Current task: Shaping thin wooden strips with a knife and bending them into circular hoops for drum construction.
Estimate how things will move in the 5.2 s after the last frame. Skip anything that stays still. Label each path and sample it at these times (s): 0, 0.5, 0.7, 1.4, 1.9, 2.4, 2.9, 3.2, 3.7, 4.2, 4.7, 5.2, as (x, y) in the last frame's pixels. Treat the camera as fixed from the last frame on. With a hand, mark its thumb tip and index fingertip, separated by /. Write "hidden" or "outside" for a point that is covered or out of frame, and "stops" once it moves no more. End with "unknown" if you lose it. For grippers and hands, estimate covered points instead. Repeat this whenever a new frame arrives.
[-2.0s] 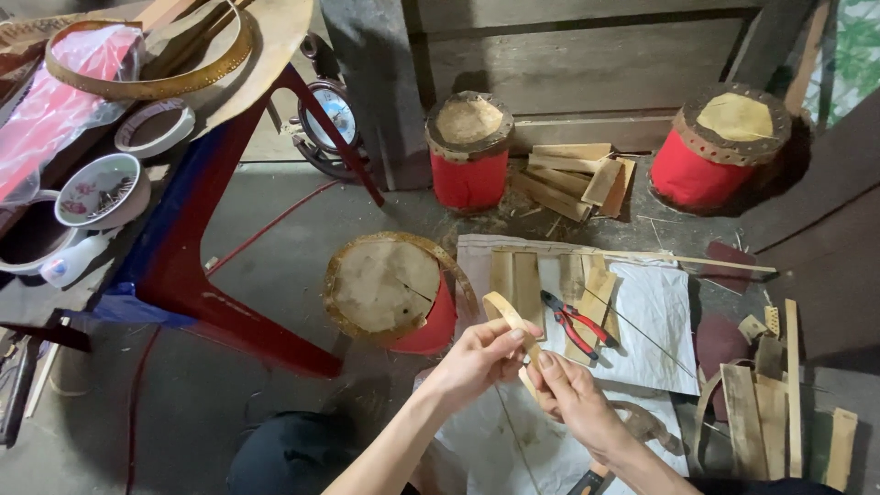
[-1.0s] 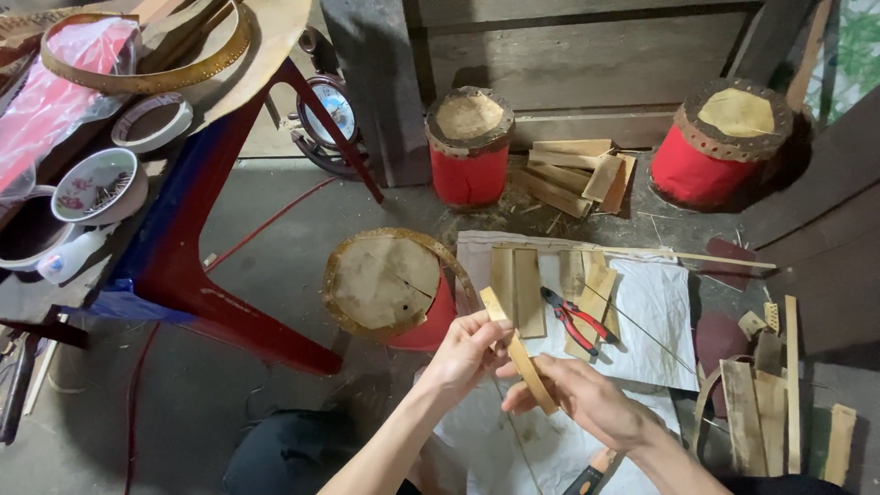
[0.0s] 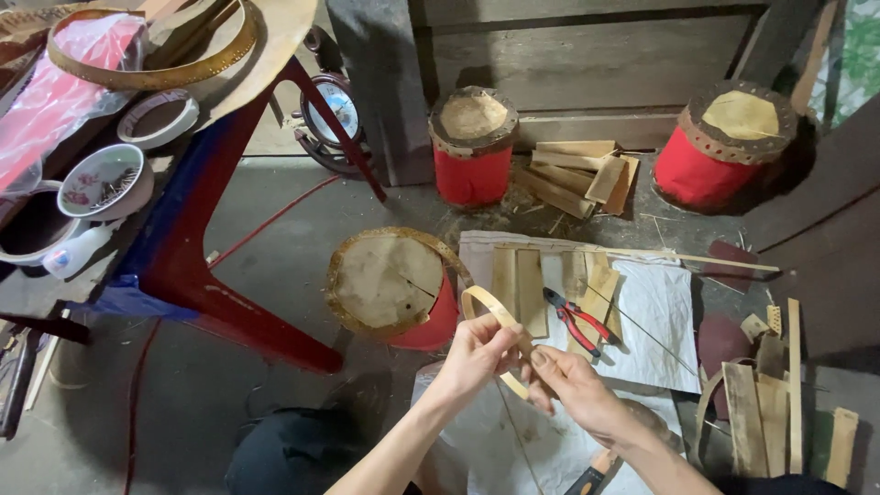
thin flexible wooden strip: (503, 342) (505, 357) (506, 358) (492, 346) (494, 366) (531, 335) (535, 336) (530, 341) (533, 366) (525, 451) (522, 473) (521, 487)
left hand: (516, 331)/(522, 343) (502, 317)/(505, 345) (505, 318)/(519, 341) (505, 328)/(510, 337) (531, 317)/(534, 337) (457, 297)/(486, 301) (462, 304)/(477, 314) (459, 305)/(476, 312) (460, 325)/(485, 340) (526, 406)/(535, 386) (515, 442)/(511, 436) (512, 437)/(514, 428)
right hand: (533, 356)/(522, 376) (535, 357)/(520, 374) (528, 356)/(512, 369) (524, 368)/(517, 354) (549, 353)/(543, 347) (590, 328)/(575, 335) (594, 327)/(587, 349) (590, 341)/(586, 362) (587, 352)/(576, 367) (567, 405)/(573, 414) (546, 450)/(540, 431) (535, 436)/(530, 403)

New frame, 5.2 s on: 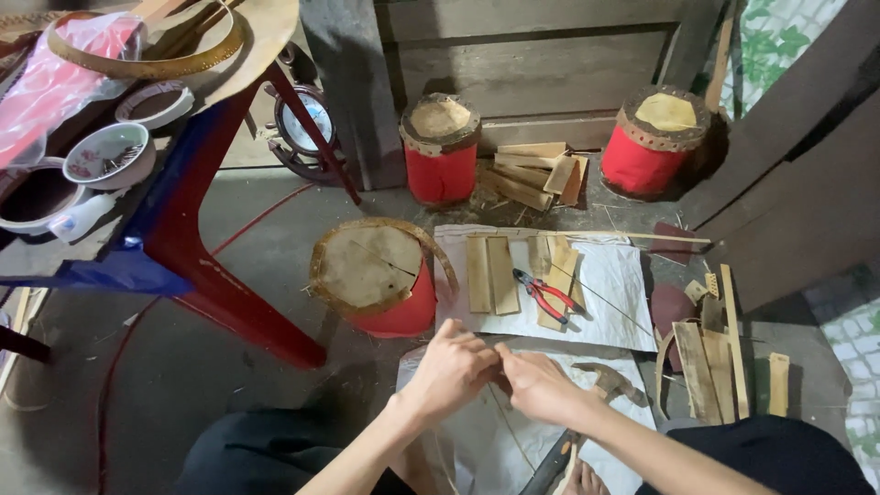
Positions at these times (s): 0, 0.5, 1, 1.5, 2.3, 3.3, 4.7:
thin flexible wooden strip: (502, 419) (512, 316) (493, 301) (503, 304) (498, 346) (493, 352) (704, 266)
left hand: (491, 370)/(491, 363) (434, 292)/(452, 287) (432, 293)/(441, 290) (445, 282)/(432, 258) (498, 304)/(494, 303) (485, 298)/(486, 292) (466, 256)/(479, 250)
right hand: (511, 380)/(505, 355) (539, 275)/(528, 287) (526, 268)/(520, 283) (571, 238)/(530, 253) (519, 267)/(487, 298) (515, 300)/(512, 298) (733, 296)/(725, 297)

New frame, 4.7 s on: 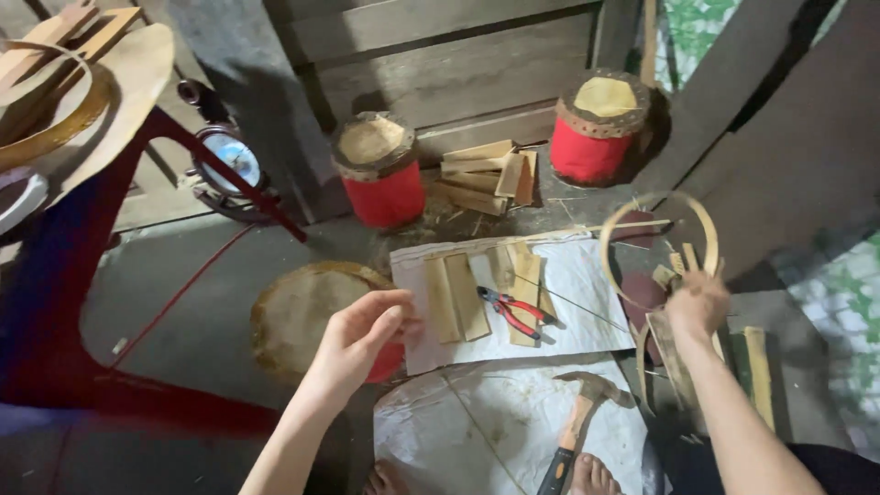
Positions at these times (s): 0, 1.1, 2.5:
thin flexible wooden strip: (659, 253) (659, 346) (589, 282)
left hand: (397, 314)/(413, 300) (416, 376)/(418, 361) (352, 363)/(344, 351)
right hand: (691, 280)/(684, 282) (674, 402)/(678, 417) (649, 348)/(641, 340)

